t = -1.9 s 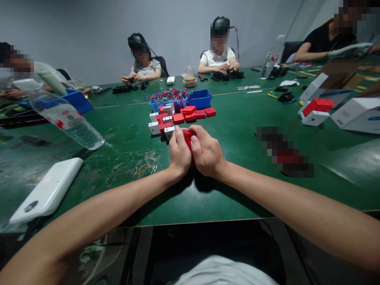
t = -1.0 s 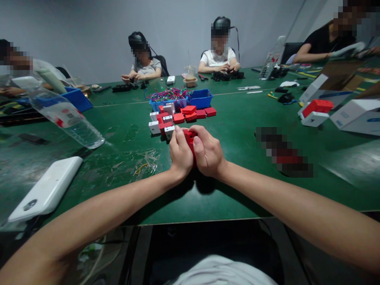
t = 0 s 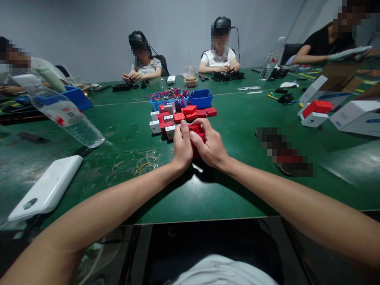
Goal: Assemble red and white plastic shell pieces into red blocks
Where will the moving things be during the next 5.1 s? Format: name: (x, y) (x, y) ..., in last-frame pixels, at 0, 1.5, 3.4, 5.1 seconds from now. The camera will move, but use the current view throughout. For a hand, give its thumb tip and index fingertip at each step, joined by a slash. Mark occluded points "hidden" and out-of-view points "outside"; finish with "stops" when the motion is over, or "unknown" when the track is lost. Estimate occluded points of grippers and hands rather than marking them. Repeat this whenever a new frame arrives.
left hand: (184, 119)/(192, 129) (198, 125)/(201, 136) (215, 160)/(215, 153) (215, 160)/(216, 154)
right hand: (192, 133)/(192, 129) (193, 141)/(200, 131) unknown

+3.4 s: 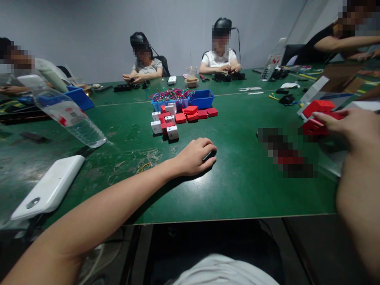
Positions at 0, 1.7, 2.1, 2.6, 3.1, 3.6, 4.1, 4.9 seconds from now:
bunch of red plastic shells: hidden hidden (330, 128) (330, 128) (335, 132) (338, 132) stops
white plastic shell assembly: (172, 127) (172, 127) (172, 127) (172, 127) (171, 119) (184, 121) (207, 131) (207, 136)
left hand: (216, 160)/(217, 153) (216, 160)/(217, 154) (216, 160)/(217, 153) (216, 160)/(217, 153) (189, 135)/(182, 127) (191, 137)/(193, 132) (202, 145)/(205, 132) (207, 149)/(208, 142)

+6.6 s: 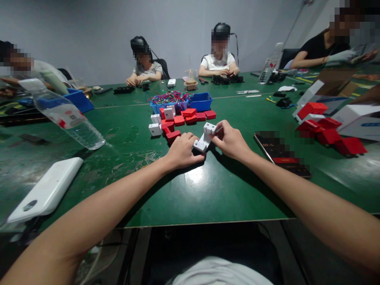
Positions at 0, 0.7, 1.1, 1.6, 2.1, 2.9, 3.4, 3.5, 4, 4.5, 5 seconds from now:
left hand: (204, 155)/(199, 145) (200, 147)/(197, 134) (199, 148)/(196, 139) (200, 148)/(196, 136) (200, 146)/(195, 136) (199, 146)/(196, 136) (200, 144)/(196, 136) (200, 143)/(196, 136) (196, 140)/(195, 136) stops
right hand: (211, 137)/(214, 132) (213, 143)/(218, 141) (212, 145)/(211, 136) (212, 148)/(215, 140) (213, 143)/(213, 136) (213, 145)/(213, 138) (209, 143)/(209, 136) (208, 143)/(208, 136) (209, 146)/(204, 138) stops

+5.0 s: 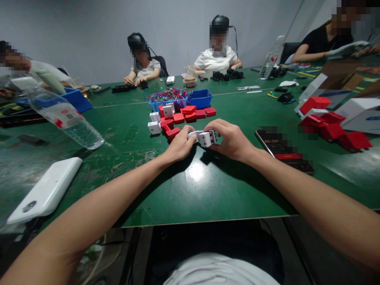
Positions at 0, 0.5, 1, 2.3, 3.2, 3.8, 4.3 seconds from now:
left hand: (195, 135)/(195, 134) (198, 143)/(196, 133) (197, 143)/(197, 135) (205, 142)/(203, 131) (200, 138)/(197, 131) (199, 139)/(196, 128) (199, 142)/(196, 127)
right hand: (210, 143)/(205, 135) (210, 141)/(208, 133) (212, 141)/(211, 133) (214, 141)/(212, 133) (217, 140)/(215, 132) (209, 145)/(212, 133) (210, 147)/(212, 135)

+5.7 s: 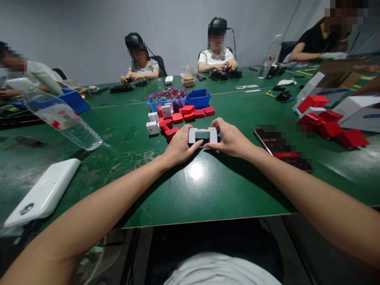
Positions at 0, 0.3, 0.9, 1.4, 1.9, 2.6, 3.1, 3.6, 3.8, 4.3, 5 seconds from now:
white plastic shell assembly: (203, 135) (204, 134) (204, 134) (204, 133) (203, 133) (204, 136) (205, 137) (209, 141) (209, 141) (198, 131) (201, 129)
left hand: (202, 142)/(195, 131) (200, 139)/(196, 129) (198, 143)/(195, 129) (198, 140)/(195, 125) (203, 142)/(199, 125) (207, 147)/(204, 127) (206, 147)/(206, 127) (206, 151)/(215, 134) (206, 152)/(215, 134) (199, 134)/(199, 119) (189, 121)/(195, 128)
right hand: (206, 146)/(211, 130) (206, 145)/(210, 127) (207, 145)/(209, 130) (208, 143)/(208, 130) (210, 142)/(206, 130) (208, 145)/(203, 134) (208, 146)/(203, 134) (207, 148)/(201, 132) (208, 148)/(201, 132) (204, 148)/(201, 130) (208, 141)/(210, 133)

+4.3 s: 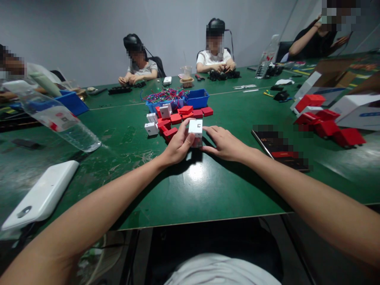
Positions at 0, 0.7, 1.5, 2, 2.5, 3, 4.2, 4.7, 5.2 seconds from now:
white plastic shell assembly: (195, 131) (199, 130) (201, 131) (202, 132) (203, 135) (202, 135) stops
left hand: (196, 134)/(196, 120) (186, 122)/(193, 129) (195, 136)/(195, 132) (197, 140)/(194, 131) (195, 143)/(194, 134) (196, 143)/(195, 133) (196, 144)/(197, 136) (195, 144)/(197, 135) (199, 144)/(198, 131)
right hand: (202, 148)/(199, 130) (205, 142)/(207, 133) (206, 141)/(208, 126) (207, 142)/(207, 131) (208, 143)/(208, 134) (203, 142)/(206, 136) (202, 143)/(203, 138) (202, 144)/(205, 140) (201, 144)/(207, 141)

